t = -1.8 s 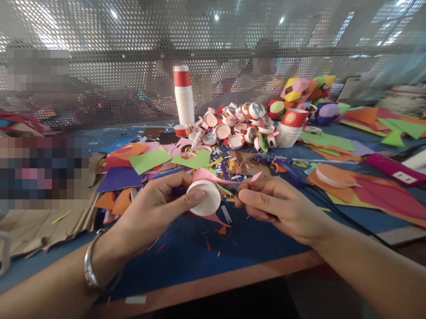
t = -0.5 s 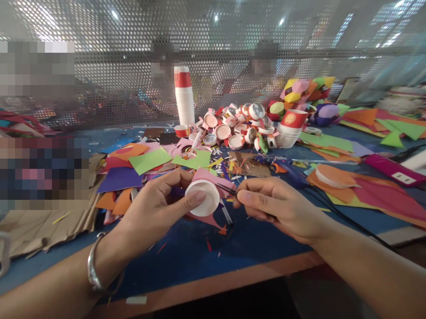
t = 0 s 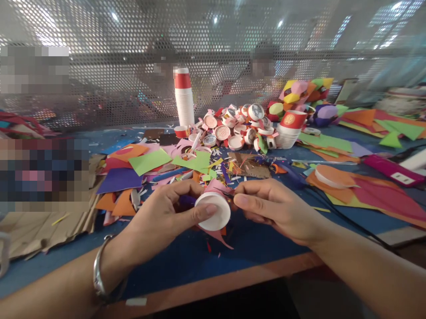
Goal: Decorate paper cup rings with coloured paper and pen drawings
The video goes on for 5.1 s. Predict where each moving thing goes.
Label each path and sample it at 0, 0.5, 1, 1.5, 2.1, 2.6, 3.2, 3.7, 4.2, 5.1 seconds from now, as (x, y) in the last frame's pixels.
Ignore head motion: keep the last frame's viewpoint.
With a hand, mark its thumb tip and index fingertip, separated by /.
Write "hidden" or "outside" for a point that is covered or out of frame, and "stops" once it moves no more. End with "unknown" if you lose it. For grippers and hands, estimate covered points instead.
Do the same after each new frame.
white paper cup base ring: (212, 211) (215, 213) (219, 214) (213, 207) (212, 204) (211, 205) (210, 206) (209, 206) (211, 212) (203, 200)
small metal scissors: (230, 194) (230, 196) (232, 196) (235, 194) (232, 191) (233, 194) (233, 196) (234, 196) (232, 198) (246, 148)
pink paper piece: (217, 190) (219, 191) (222, 191) (221, 188) (222, 188) (221, 189) (221, 190) (220, 191) (223, 197) (187, 199)
left hand: (218, 206)/(211, 203) (221, 208)/(216, 204) (222, 216)/(217, 210) (217, 212)/(206, 200) (215, 205)/(205, 196) (211, 206)/(201, 196) (211, 207)/(202, 194) (211, 208)/(202, 196) (213, 210)/(200, 206) (206, 198)/(199, 193)
right hand: (232, 198)/(243, 213) (232, 200)/(243, 215) (233, 198)/(243, 212) (237, 196)/(249, 211) (236, 194)/(249, 210) (237, 198)/(249, 212) (236, 198)/(245, 214) (235, 201)/(249, 214) (233, 204)/(242, 216) (247, 141)/(245, 162)

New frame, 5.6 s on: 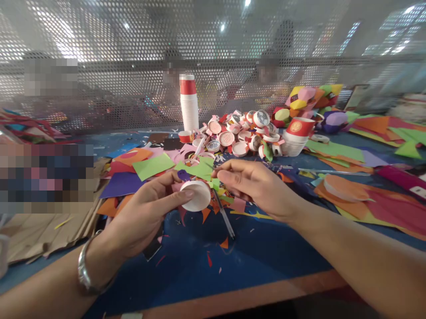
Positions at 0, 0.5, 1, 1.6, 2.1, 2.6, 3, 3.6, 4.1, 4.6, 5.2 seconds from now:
white paper cup base ring: (195, 195) (198, 196) (198, 197) (194, 196) (202, 210) (203, 210) (200, 202) (187, 205) (191, 203) (194, 202) (199, 211)
small metal scissors: (217, 175) (212, 183) (213, 183) (220, 172) (224, 173) (222, 177) (223, 177) (224, 174) (223, 175) (233, 176) (222, 188)
pink paper piece: (178, 188) (180, 186) (181, 187) (178, 188) (188, 198) (191, 197) (188, 190) (193, 190) (202, 201) (186, 192) (187, 198)
left hand: (196, 189)/(189, 192) (198, 189)/(194, 188) (199, 192)/(192, 194) (202, 195)/(192, 189) (209, 206)/(199, 206) (213, 206)/(205, 201) (208, 196)/(200, 202) (191, 202)/(192, 200) (196, 215)/(209, 220) (202, 204)/(199, 195) (210, 211)/(197, 203)
right hand: (216, 175)/(217, 184) (216, 190)/(214, 194) (215, 191)/(215, 196) (221, 176)/(223, 188) (215, 191)/(219, 185) (215, 202)/(219, 191) (214, 204)/(220, 193) (216, 198)/(218, 190) (215, 188)/(224, 197) (217, 187)/(222, 190) (210, 217)/(209, 199)

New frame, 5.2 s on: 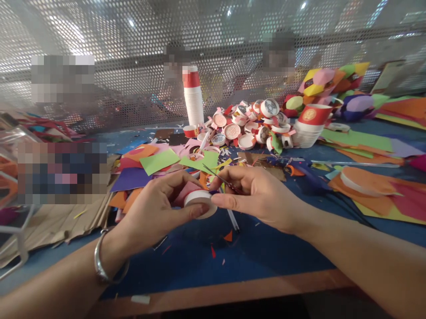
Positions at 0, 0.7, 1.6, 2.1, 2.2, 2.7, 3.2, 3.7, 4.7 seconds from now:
white paper cup base ring: (200, 204) (204, 201) (201, 187) (204, 192) (204, 193) (204, 193) (203, 194) (202, 194) (202, 201)
pink paper piece: (189, 191) (193, 185) (192, 170) (195, 175) (195, 175) (195, 175) (195, 175) (193, 175) (195, 182)
left hand: (212, 204)/(199, 196) (211, 203)/(199, 187) (198, 185)/(196, 176) (202, 190)/(202, 181) (201, 190)/(201, 180) (200, 191)/(201, 181) (202, 191)/(201, 182) (201, 189)/(206, 176) (204, 195)/(207, 187)
right hand: (210, 210)/(210, 192) (211, 203)/(216, 195) (219, 177)/(237, 196) (217, 183)/(226, 201) (217, 181)/(227, 200) (218, 183)/(233, 201) (218, 185)/(236, 201) (217, 186)/(240, 199) (215, 188)/(231, 206)

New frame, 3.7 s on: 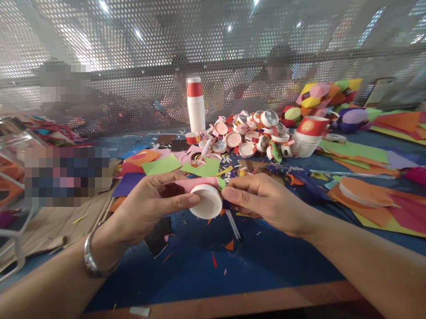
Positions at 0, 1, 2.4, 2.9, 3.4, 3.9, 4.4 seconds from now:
white paper cup base ring: (206, 201) (206, 208) (202, 207) (202, 210) (204, 203) stops
left hand: (205, 196)/(210, 183) (208, 203)/(211, 194) (208, 196)/(194, 176) (208, 198)/(195, 177) (205, 191)/(206, 194) stops
right hand: (221, 193)/(243, 207) (219, 195)/(234, 213) (217, 197)/(236, 213) (216, 197)/(238, 212) (220, 193)/(236, 211) (220, 193)/(242, 207) (217, 194)/(243, 210)

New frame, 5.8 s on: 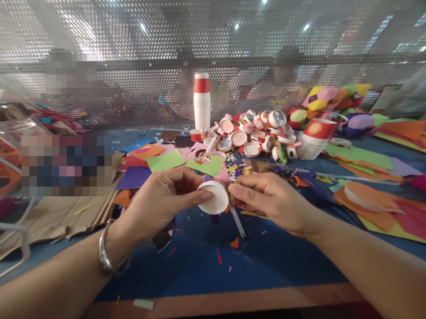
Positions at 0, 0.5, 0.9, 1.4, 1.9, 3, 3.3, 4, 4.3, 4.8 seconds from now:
white paper cup base ring: (213, 197) (211, 198) (212, 199) (211, 200) (210, 194) (202, 185) (202, 184) (205, 192) (205, 192) (208, 207)
small metal scissors: (228, 186) (227, 186) (227, 187) (225, 185) (231, 175) (232, 172) (232, 172) (237, 176) (236, 178) (233, 179)
pink paper piece: (220, 178) (222, 180) (223, 181) (223, 181) hidden hidden hidden (202, 176) (202, 176) hidden
left hand: (215, 193)/(205, 189) (215, 193)/(205, 189) (215, 193)/(208, 189) (216, 193)/(209, 188) (213, 187)/(206, 187) (210, 191)/(203, 174) (206, 186)/(204, 178) (212, 193)/(206, 184) (212, 194)/(207, 183) (219, 209)/(215, 199)
right hand: (228, 189)/(243, 207) (228, 191)/(240, 210) (227, 190)/(237, 209) (226, 187)/(248, 207) (231, 171)/(234, 192) (228, 174)/(222, 169) (231, 173)/(230, 183) (223, 188)/(232, 193) (225, 189)/(231, 192) (223, 192)/(231, 198)

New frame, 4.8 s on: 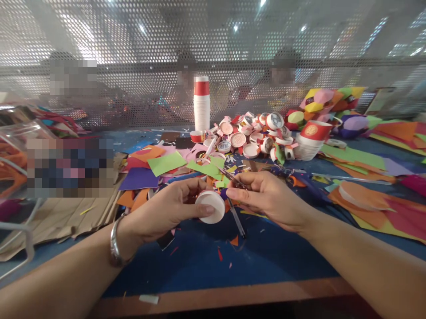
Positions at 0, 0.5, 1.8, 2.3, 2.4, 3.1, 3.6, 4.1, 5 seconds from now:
white paper cup base ring: (210, 206) (203, 192) (213, 205) (206, 213) (206, 214) (201, 211) (197, 203) (202, 201) (211, 189)
small metal scissors: (233, 180) (239, 172) (248, 186) (249, 187) (249, 187) (252, 177) (257, 167) (261, 165) (231, 183)
left hand: (220, 208)/(216, 199) (212, 190)/(204, 184) (217, 203)/(208, 191) (212, 224)/(206, 197) (214, 228)/(209, 199) (214, 222)/(201, 202) (210, 215)/(201, 195) (215, 212)/(201, 193) (223, 202)/(207, 180)
right hand: (223, 192)/(231, 198) (227, 179)/(233, 186) (245, 192)/(245, 187) (243, 193)/(245, 189) (244, 193)/(246, 189) (245, 183)/(249, 182) (249, 174)/(252, 173) (251, 170)/(254, 173) (224, 203)/(228, 200)

